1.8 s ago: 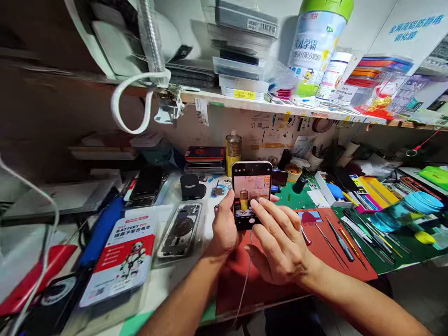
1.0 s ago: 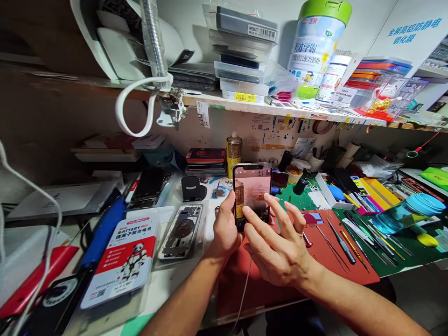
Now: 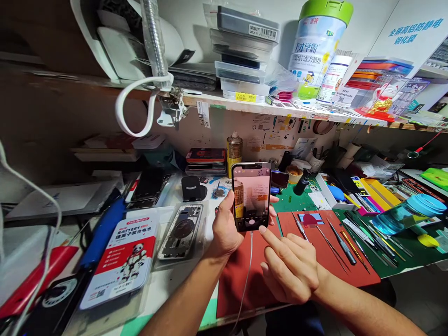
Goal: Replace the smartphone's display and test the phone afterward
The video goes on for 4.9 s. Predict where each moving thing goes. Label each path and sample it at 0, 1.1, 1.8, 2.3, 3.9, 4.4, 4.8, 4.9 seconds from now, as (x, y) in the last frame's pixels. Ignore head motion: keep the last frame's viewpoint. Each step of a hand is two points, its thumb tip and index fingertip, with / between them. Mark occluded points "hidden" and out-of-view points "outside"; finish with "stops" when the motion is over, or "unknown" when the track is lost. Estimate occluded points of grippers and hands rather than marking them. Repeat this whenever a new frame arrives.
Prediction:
left hand: (235, 187)/(268, 196) (234, 186)/(267, 195) (237, 186)/(269, 197) (231, 185)/(260, 192) stops
right hand: (267, 262)/(263, 257) (268, 272)/(264, 261) (267, 263)/(263, 255) (261, 255)/(259, 246) (250, 268)/(249, 254) (291, 312)/(290, 300) unknown

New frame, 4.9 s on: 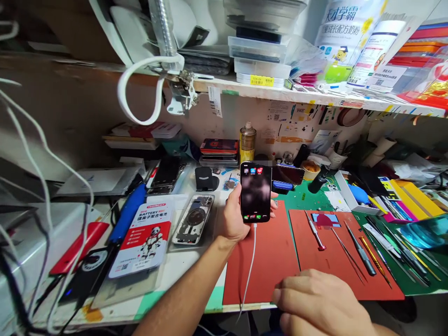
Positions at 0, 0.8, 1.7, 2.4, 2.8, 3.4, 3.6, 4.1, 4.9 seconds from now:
black-screen smartphone with white charging cable: (255, 191) (260, 197) stops
left hand: (241, 183)/(270, 189) (248, 182)/(276, 185) (245, 181)/(271, 187) (251, 185)/(275, 186) (249, 185)/(275, 189) stops

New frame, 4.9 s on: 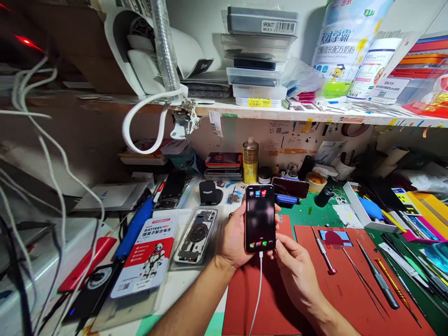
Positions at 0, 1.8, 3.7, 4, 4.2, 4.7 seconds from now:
black-screen smartphone with white charging cable: (260, 218) hidden hidden hidden hidden (286, 233)

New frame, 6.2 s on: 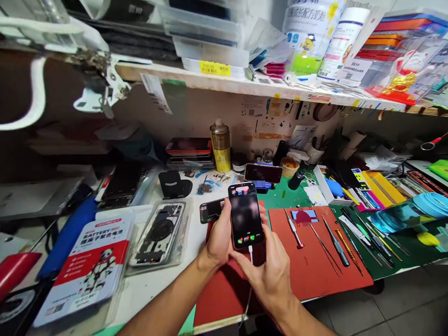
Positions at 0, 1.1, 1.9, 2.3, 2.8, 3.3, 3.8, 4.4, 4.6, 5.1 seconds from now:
black-screen smartphone with white charging cable: (246, 215) (241, 216) (237, 213) (239, 217) (241, 215) (239, 214) (241, 216) (233, 268) (233, 271) (229, 267)
left hand: (231, 198)/(261, 209) (229, 197)/(259, 210) (224, 196)/(252, 204) (230, 198)/(252, 204) (229, 199)/(254, 207) (226, 197)/(254, 206) (229, 199)/(257, 208) (219, 250)/(243, 251) (219, 255)/(241, 252) (214, 254)/(243, 252)
right hand: (238, 250)/(261, 222) (264, 268)/(253, 260) (257, 261)/(252, 268) (241, 269)/(241, 245) (246, 273)/(239, 259) (252, 265)/(245, 250) (259, 285)/(250, 270) (247, 311)/(245, 284) (235, 317)/(236, 284) (250, 328)/(241, 310)

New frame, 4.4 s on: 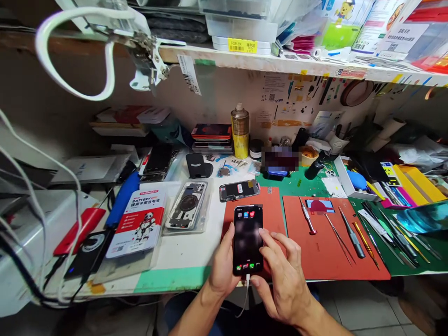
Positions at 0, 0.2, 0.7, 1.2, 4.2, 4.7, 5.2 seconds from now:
right hand: (260, 275)/(259, 253) (249, 276)/(251, 252) (262, 288)/(255, 273) (268, 295)/(256, 287) unknown

